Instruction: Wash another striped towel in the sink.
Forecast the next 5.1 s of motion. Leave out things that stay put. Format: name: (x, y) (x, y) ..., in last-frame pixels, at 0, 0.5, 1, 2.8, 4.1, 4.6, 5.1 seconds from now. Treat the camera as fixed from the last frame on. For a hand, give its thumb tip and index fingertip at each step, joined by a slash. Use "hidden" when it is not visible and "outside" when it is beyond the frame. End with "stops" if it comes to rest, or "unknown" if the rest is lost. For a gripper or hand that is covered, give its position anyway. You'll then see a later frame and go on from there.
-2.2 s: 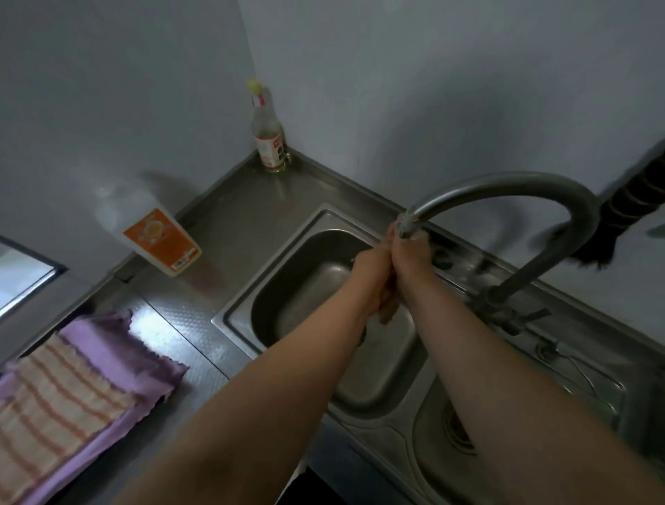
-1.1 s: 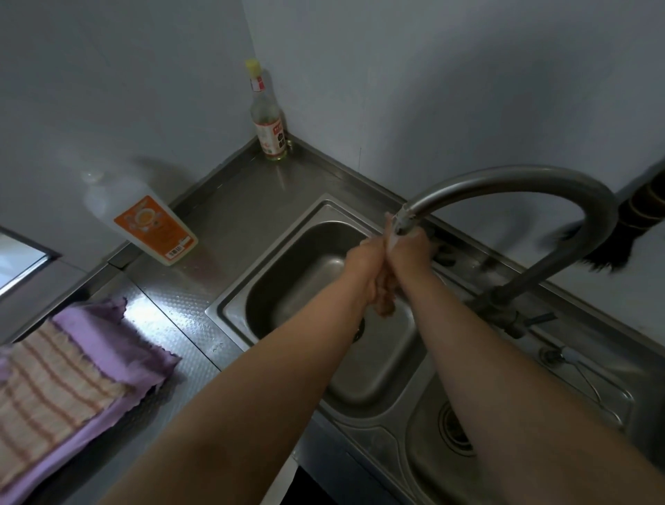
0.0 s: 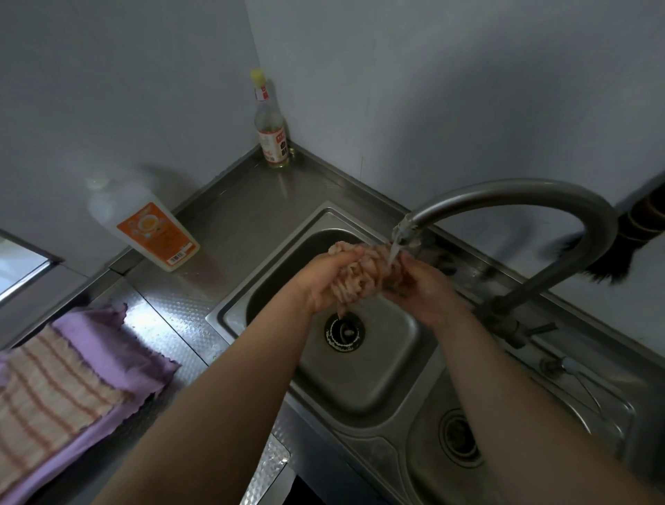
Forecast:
beige towel with orange stripes: (363, 274) (389, 315) (370, 296) (379, 281) (365, 267) (372, 304) (371, 304)
left hand: (364, 254)/(368, 259) (378, 246)/(390, 256) (344, 247)/(372, 277) (381, 260)/(388, 274) (342, 244)/(353, 249) (370, 241)/(384, 252) (360, 265)/(344, 272)
right hand: (395, 250)/(379, 253) (390, 246)/(380, 263) (378, 263)/(370, 269) (412, 240)/(392, 249) (386, 247)/(382, 254) (378, 248)/(372, 265) (379, 267)/(378, 296)

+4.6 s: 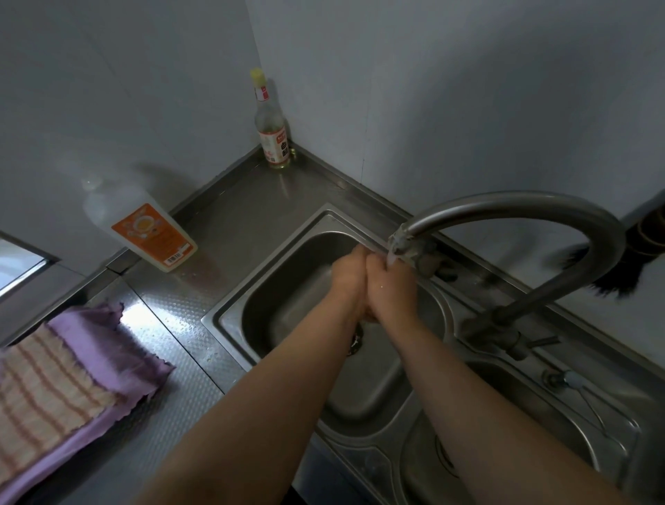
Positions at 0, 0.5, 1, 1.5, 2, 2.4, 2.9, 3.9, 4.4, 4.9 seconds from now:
beige towel with orange stripes: (368, 312) (367, 312) (374, 300) (369, 279) (380, 322) (373, 290) (391, 312) (357, 325) (384, 322) (361, 339)
left hand: (367, 247)/(381, 260) (357, 272)/(341, 277) (381, 284)/(390, 289) (365, 241)/(365, 261) (369, 240)/(381, 258) (374, 230)/(384, 243) (407, 272)/(414, 280) (396, 302)/(390, 295) (390, 338)/(400, 330) (384, 326)/(401, 328)
right hand: (375, 255)/(368, 273) (375, 274)/(374, 304) (367, 338)/(371, 322) (385, 294)/(387, 302) (385, 254)/(374, 274) (380, 249)/(376, 263) (423, 278)/(415, 284) (370, 326)/(396, 271) (406, 278)/(400, 270) (389, 356)/(374, 326)

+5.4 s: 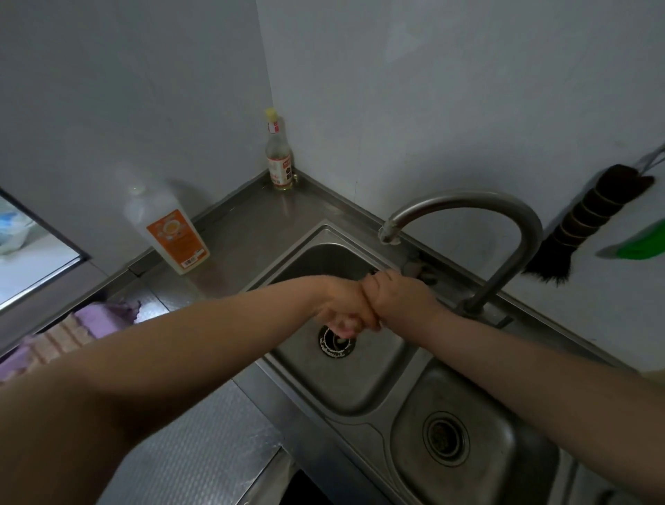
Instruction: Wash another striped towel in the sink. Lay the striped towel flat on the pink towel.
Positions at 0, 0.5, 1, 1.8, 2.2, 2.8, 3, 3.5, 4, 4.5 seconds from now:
beige towel with orange stripes: (346, 326) (352, 317) (358, 307) hidden hidden (339, 291) (334, 286) (341, 328) (238, 367) (126, 415)
left hand: (375, 330)/(381, 320) (372, 288)/(390, 261) (376, 314)/(365, 310) (354, 281)/(361, 258) (350, 280)/(367, 255) (334, 292)/(343, 265) (335, 309)/(328, 286) (327, 326)/(329, 305) (141, 285)/(150, 312) (68, 371)/(123, 384)
right hand: (383, 301)/(374, 287) (363, 307)/(363, 307) (375, 314)/(359, 267) (369, 280)/(371, 278) (349, 297)/(351, 294) (321, 312)/(332, 303) (336, 288)/(336, 270) (347, 284)/(325, 274) (302, 320)/(302, 302) (83, 328)/(90, 345)

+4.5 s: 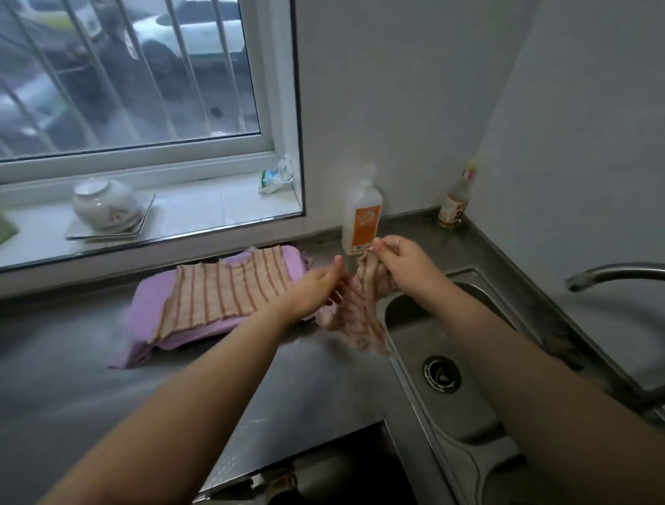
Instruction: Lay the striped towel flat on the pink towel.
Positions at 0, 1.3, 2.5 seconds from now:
beige towel with orange stripes: (359, 304) (216, 300) (227, 280)
left hand: (350, 260)/(354, 289) (173, 285)/(164, 300) (192, 331)/(182, 321)
right hand: (373, 239)/(365, 252) (270, 256)/(272, 265) (273, 318)/(264, 304)

